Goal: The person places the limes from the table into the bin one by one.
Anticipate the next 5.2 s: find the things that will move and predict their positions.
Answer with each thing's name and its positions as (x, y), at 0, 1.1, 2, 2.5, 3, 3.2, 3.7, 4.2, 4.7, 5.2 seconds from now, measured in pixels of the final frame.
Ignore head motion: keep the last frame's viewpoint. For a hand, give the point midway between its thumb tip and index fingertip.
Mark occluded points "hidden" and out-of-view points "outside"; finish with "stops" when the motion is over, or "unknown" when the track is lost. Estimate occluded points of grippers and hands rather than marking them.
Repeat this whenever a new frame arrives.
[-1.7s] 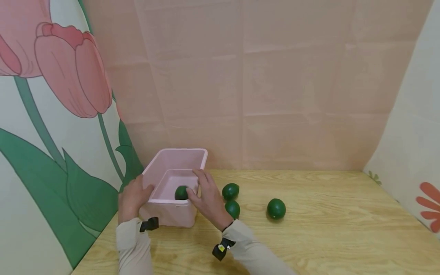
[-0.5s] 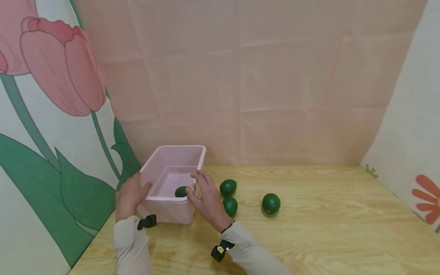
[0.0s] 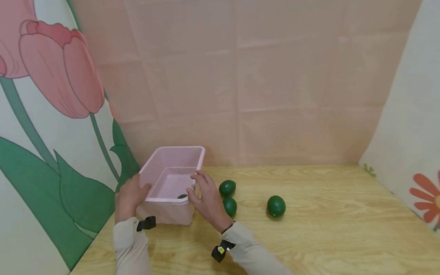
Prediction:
right hand: (197, 183) (204, 180) (210, 181) (215, 180) (218, 179) (219, 179) (220, 179) (223, 179) (225, 178) (227, 178)

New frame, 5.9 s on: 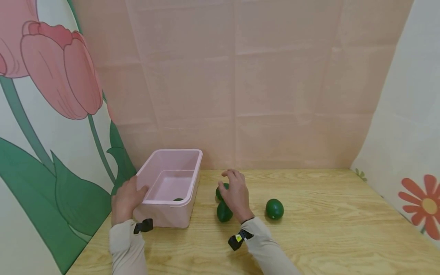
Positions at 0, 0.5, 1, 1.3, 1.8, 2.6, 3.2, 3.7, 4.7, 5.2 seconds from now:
right hand: (229, 179) (231, 178) (233, 178) (234, 178) (237, 177) (242, 177) (246, 177) (248, 177) (253, 177) (257, 178)

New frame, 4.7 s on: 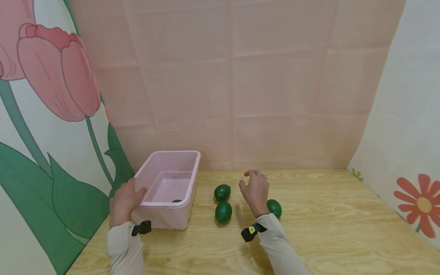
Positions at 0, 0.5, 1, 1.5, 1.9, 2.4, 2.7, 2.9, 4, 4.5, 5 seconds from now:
right hand: (251, 178) (255, 179) (257, 179) (260, 180) (262, 181) (263, 182) (264, 183) (265, 184) (268, 186) (270, 187) (271, 190)

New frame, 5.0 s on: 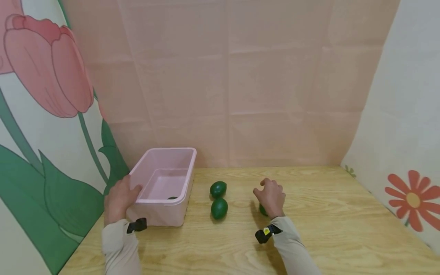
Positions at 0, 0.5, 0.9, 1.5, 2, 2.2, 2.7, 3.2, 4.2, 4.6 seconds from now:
green lime: (263, 209) (263, 209) (263, 209) (263, 209) (266, 208) (266, 208) (265, 206) (263, 205) (257, 196) (255, 192)
right hand: (266, 187) (269, 190) (270, 194) (268, 197) (268, 201) (269, 203) (270, 202) (269, 200) (263, 189) (261, 186)

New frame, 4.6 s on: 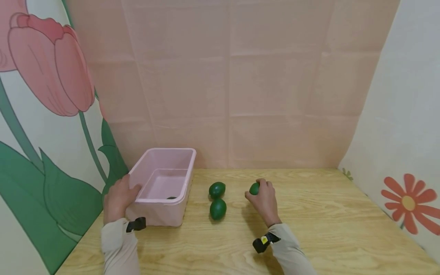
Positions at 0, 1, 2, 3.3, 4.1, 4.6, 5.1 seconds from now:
green lime: (256, 189) (252, 187) (250, 183) (248, 180) (245, 179) (243, 179) (241, 179)
right hand: (260, 187) (256, 185) (254, 180) (252, 177) (249, 175) (247, 175) (245, 175)

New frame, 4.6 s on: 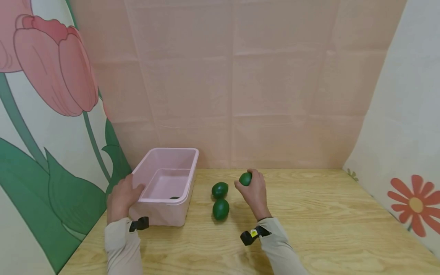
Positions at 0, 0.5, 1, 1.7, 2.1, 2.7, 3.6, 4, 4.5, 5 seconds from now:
green lime: (246, 180) (244, 179) (241, 179) (237, 179) (235, 178) (232, 178) (227, 178) (225, 178) stops
right hand: (250, 176) (247, 176) (244, 176) (241, 175) (239, 175) (235, 175) (230, 174) (228, 174) (226, 173) (224, 173)

